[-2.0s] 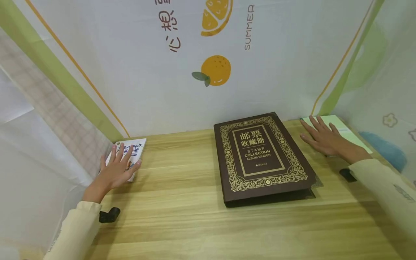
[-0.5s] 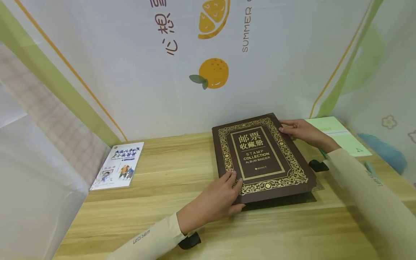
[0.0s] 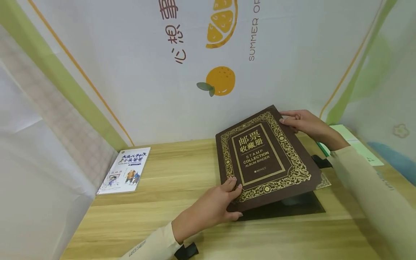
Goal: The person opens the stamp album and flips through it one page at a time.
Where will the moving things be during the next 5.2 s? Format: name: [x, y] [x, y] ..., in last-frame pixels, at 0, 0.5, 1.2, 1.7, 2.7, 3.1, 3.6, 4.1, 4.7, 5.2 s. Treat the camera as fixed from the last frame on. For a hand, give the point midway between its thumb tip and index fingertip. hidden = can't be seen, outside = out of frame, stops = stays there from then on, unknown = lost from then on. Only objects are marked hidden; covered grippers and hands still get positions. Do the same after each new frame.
brown stamp album binder: [265, 162] [262, 157] [258, 168] [242, 172] [227, 176] stops
left hand: [243, 202] [241, 195] [248, 119] [203, 113] [145, 172] [153, 182] [166, 181] [211, 191] [212, 196] [212, 197]
right hand: [279, 116] [266, 99] [240, 96] [270, 142] [271, 148] unknown

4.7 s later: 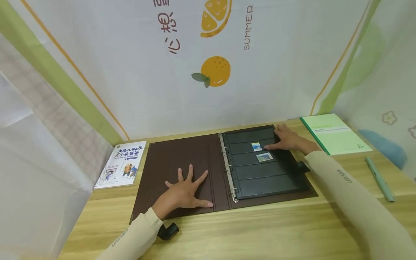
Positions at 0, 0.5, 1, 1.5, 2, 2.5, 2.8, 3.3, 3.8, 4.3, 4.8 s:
right hand: [271, 139] [268, 132] [277, 119] [266, 102] [240, 92] [225, 92] [232, 93] [268, 138] [270, 143] [276, 141] [274, 143]

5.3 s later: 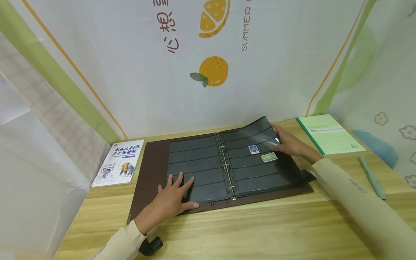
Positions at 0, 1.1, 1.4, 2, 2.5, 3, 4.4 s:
left hand: [195, 192] [199, 185] [241, 133] [219, 125] [182, 129] [166, 157] [204, 184]
right hand: [270, 135] [247, 95] [235, 95] [231, 100] [262, 143] [263, 144] [272, 142]

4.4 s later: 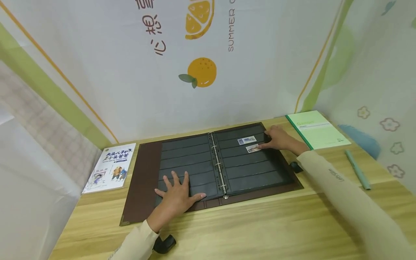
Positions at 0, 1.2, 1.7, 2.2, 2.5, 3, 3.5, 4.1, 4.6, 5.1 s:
left hand: [195, 184] [198, 178] [237, 124] [222, 123] [216, 114] [188, 118] [157, 152] [159, 146] [155, 143] [158, 169]
right hand: [263, 140] [250, 103] [227, 94] [224, 93] [242, 114] [257, 140] unknown

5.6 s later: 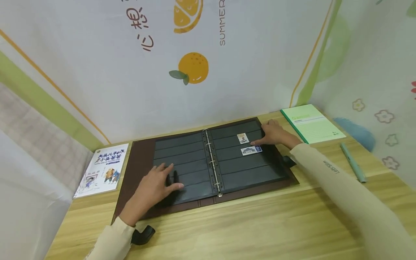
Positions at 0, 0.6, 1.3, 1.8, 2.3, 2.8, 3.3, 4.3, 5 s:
left hand: [175, 176] [188, 186] [188, 185] [189, 182] [206, 106] [193, 122] [163, 129] [154, 177] [181, 179]
right hand: [257, 137] [257, 131] [249, 104] [224, 92] [205, 92] [208, 94] [248, 130] [255, 136] [256, 136]

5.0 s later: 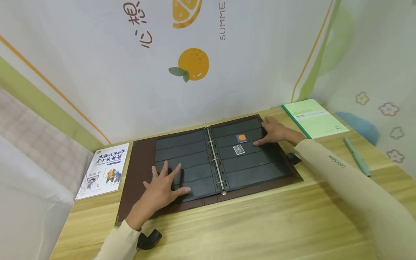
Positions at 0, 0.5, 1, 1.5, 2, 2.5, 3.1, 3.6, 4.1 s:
left hand: [182, 178] [188, 183] [188, 182] [187, 182] [209, 155] [255, 108] [219, 121] [176, 127] unknown
right hand: [258, 132] [254, 128] [260, 115] [256, 101] [246, 92] [237, 87] [235, 88] [250, 119] unknown

